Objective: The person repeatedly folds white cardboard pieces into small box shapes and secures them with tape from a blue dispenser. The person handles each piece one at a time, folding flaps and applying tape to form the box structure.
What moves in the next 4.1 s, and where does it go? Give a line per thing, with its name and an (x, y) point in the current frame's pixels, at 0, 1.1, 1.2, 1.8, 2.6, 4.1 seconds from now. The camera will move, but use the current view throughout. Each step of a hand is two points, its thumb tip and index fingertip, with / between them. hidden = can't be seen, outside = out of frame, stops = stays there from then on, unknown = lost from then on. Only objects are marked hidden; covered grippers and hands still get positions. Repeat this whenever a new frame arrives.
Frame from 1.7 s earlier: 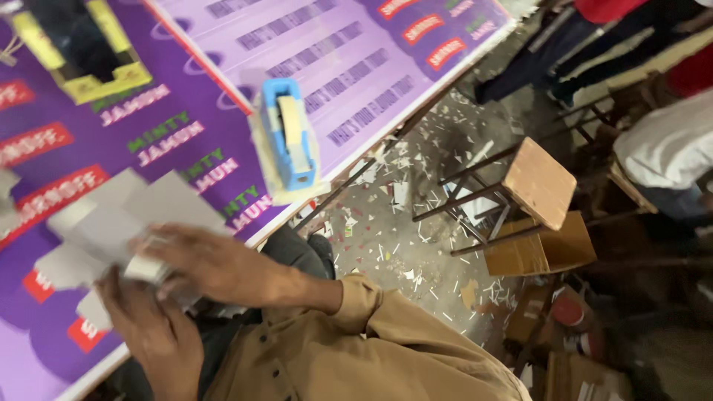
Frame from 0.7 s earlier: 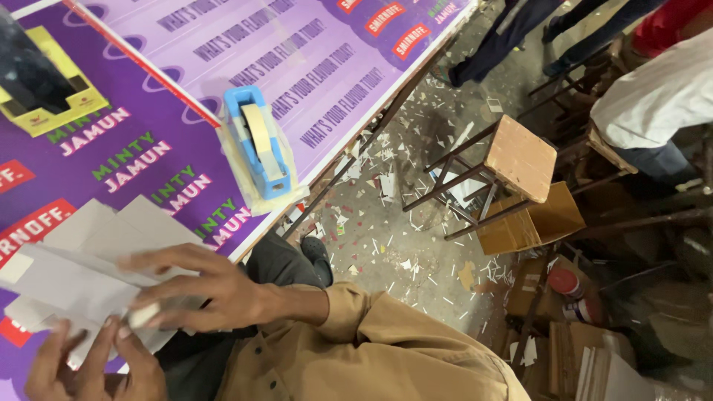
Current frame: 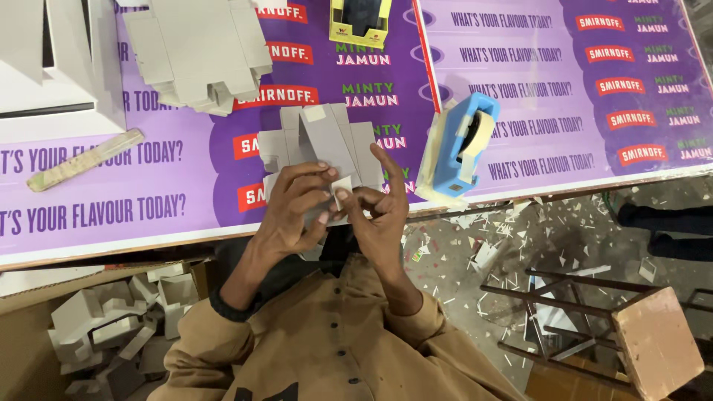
white cardboard box: (325, 150) (321, 150) (341, 162) (63, 350) hidden hidden
white cardboard box blank: (292, 148) (292, 148) (292, 148) (317, 156) (296, 192) (301, 144)
left hand: (329, 207)/(324, 194) (333, 197)/(340, 185) (315, 212)/(292, 178) (287, 192)/(269, 165) (295, 197)/(275, 170) (341, 191)/(350, 177)
right hand: (341, 192)/(378, 146) (329, 206)/(365, 149) (345, 190)/(397, 143) (291, 220)/(302, 181) (339, 208)/(338, 191) (354, 189)/(342, 182)

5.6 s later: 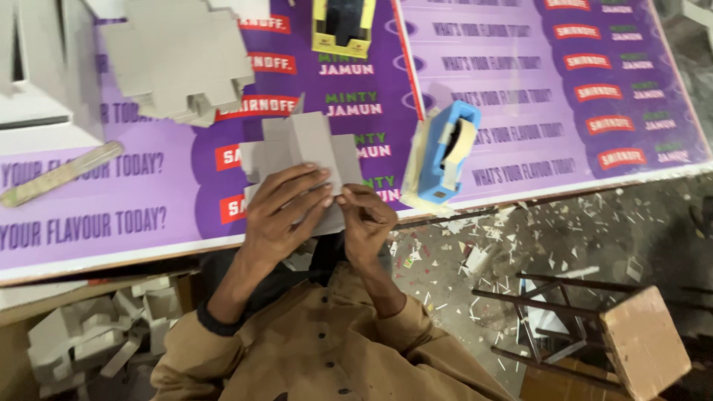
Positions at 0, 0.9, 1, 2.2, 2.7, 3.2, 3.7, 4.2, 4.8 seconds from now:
white cardboard box blank: (314, 156) (308, 150) (308, 148) (305, 147) (306, 154) (306, 151) (306, 157) (302, 158) (292, 155)
left hand: (328, 200)/(328, 188) (320, 194)/(323, 185) (319, 194)/(322, 185) (316, 197)/(318, 186) (319, 225)/(318, 192) (312, 203)/(322, 177) (312, 196)/(316, 180) (287, 200)/(276, 185) (296, 201)/(297, 188)
right hand: (339, 197)/(343, 190) (449, 167)/(447, 171) (449, 173)/(448, 176) (413, 211)/(460, 177) (328, 196)/(394, 148) (326, 199)/(398, 146) (312, 202)/(340, 154) (324, 190)/(369, 147) (325, 195)/(352, 164)

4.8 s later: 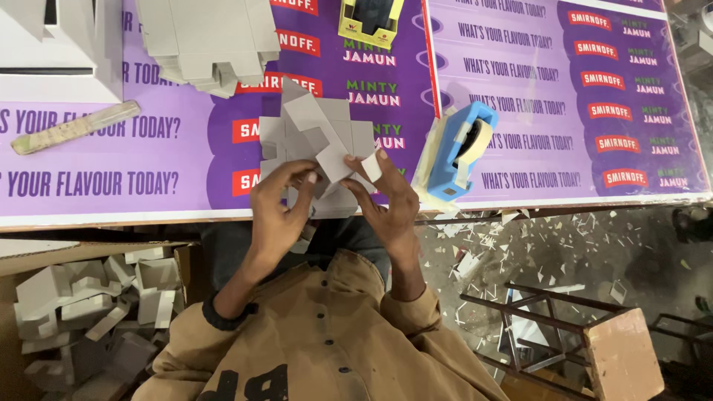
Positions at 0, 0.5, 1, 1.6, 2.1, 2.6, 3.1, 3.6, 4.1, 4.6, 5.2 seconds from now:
white cardboard box blank: (317, 134) (334, 130) (333, 131) (332, 133) (329, 131) (346, 202) (334, 139) (343, 138) (335, 135) stops
left hand: (314, 181)/(317, 168) (326, 182)/(322, 169) (331, 184)/(331, 175) (339, 187)/(338, 156) (336, 195)/(349, 194) (340, 219)/(336, 144) (352, 173)/(320, 133) (347, 184)/(351, 167) (342, 178)/(345, 160) stops
right hand: (345, 179)/(381, 149) (346, 180)/(384, 153) (350, 186)/(365, 160) (342, 182)/(377, 139) (328, 193)/(364, 156) (389, 200)/(378, 170) (345, 166)/(345, 165) (364, 178)/(355, 171) (354, 176)/(357, 168) (348, 179)/(355, 167) (464, 175)/(459, 174)

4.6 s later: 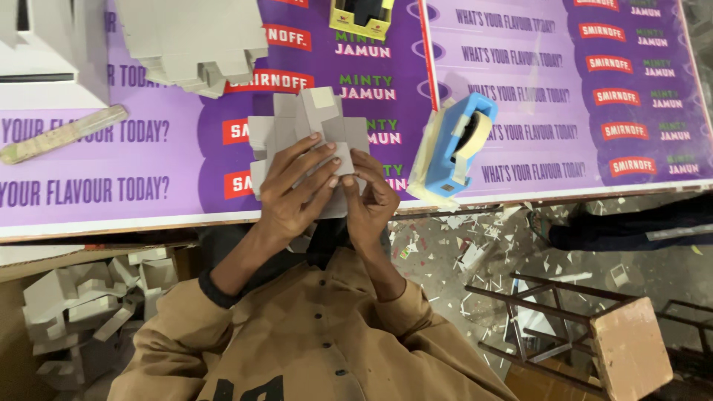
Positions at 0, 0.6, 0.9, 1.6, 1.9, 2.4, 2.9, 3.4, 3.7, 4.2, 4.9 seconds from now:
left hand: (333, 177)/(335, 161) (333, 173)/(338, 161) (331, 171)/(336, 158) (329, 170)/(333, 158) (333, 172)/(334, 161) (329, 186)/(330, 162) (334, 202)/(316, 180) (338, 193)/(343, 150) (328, 188)/(337, 151) (333, 197)/(317, 162) (299, 185)/(298, 167)
right hand: (344, 178)/(350, 166) (463, 170)/(457, 169) (456, 178)/(456, 184) (464, 165)/(506, 152) (463, 200)/(504, 181) (353, 187)/(427, 154) (349, 178)/(434, 136) (346, 177)/(401, 137) (343, 181)/(391, 137) (341, 166)/(379, 122) (343, 190)/(376, 151)

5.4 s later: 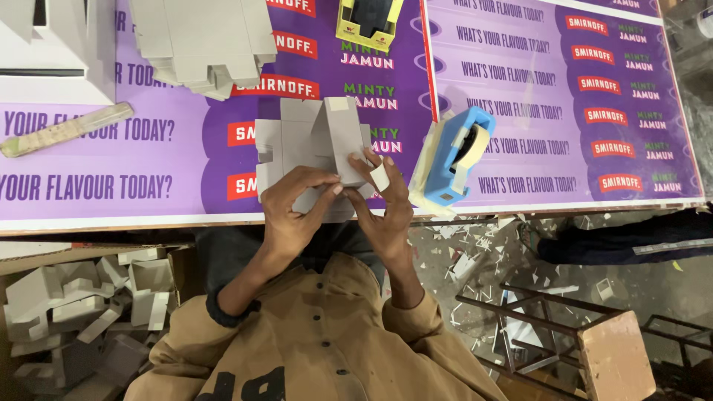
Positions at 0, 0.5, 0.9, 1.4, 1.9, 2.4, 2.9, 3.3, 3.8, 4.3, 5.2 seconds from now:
white cardboard box blank: (343, 140) (347, 140) (347, 140) (347, 147) (369, 155) (13, 347) hidden hidden hidden hidden hidden
white cardboard box blank: (295, 143) (295, 143) (295, 143) (295, 143) (295, 143) (317, 155) (331, 161) (323, 192) (357, 223) (360, 156) (354, 142)
left hand: (337, 184)/(333, 173) (341, 188)/(341, 178) (340, 202)/(350, 174) (357, 191)/(359, 173) (285, 196)/(265, 159) (274, 186)/(261, 160) (301, 192)/(251, 144) (293, 188)/(296, 173) (320, 200)/(317, 143) (356, 203)/(353, 148) (339, 188)/(342, 174)
right hand: (345, 189)/(385, 153) (356, 193)/(380, 163) (353, 181)/(390, 144) (344, 188)/(389, 150) (378, 184)/(411, 160) (319, 191)/(347, 157) (376, 181)/(388, 166) (386, 212)/(356, 186) (332, 262)/(338, 244) (340, 189)/(336, 164) (343, 185)/(339, 181)

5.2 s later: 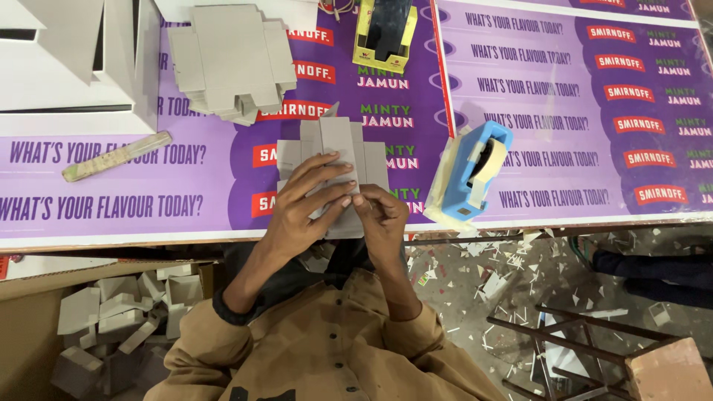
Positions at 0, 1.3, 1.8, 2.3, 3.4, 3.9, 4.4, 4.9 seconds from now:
white cardboard box blank: (339, 156) (375, 149) (383, 144) (387, 149) (325, 160) (294, 158) (300, 162) (288, 147)
left hand: (349, 201)/(351, 187) (342, 190)/(346, 179) (345, 190)/(347, 180) (342, 191)/(345, 182) (336, 213)/(337, 181) (333, 201)/(340, 170) (331, 197)/(341, 172) (310, 193)/(288, 171)
right hand: (354, 197)/(351, 194) (485, 185)/(483, 192) (469, 210)/(477, 217) (481, 194)/(533, 184) (348, 201)/(415, 159) (345, 195)/(396, 156) (340, 201)/(378, 158) (345, 195)/(380, 165)

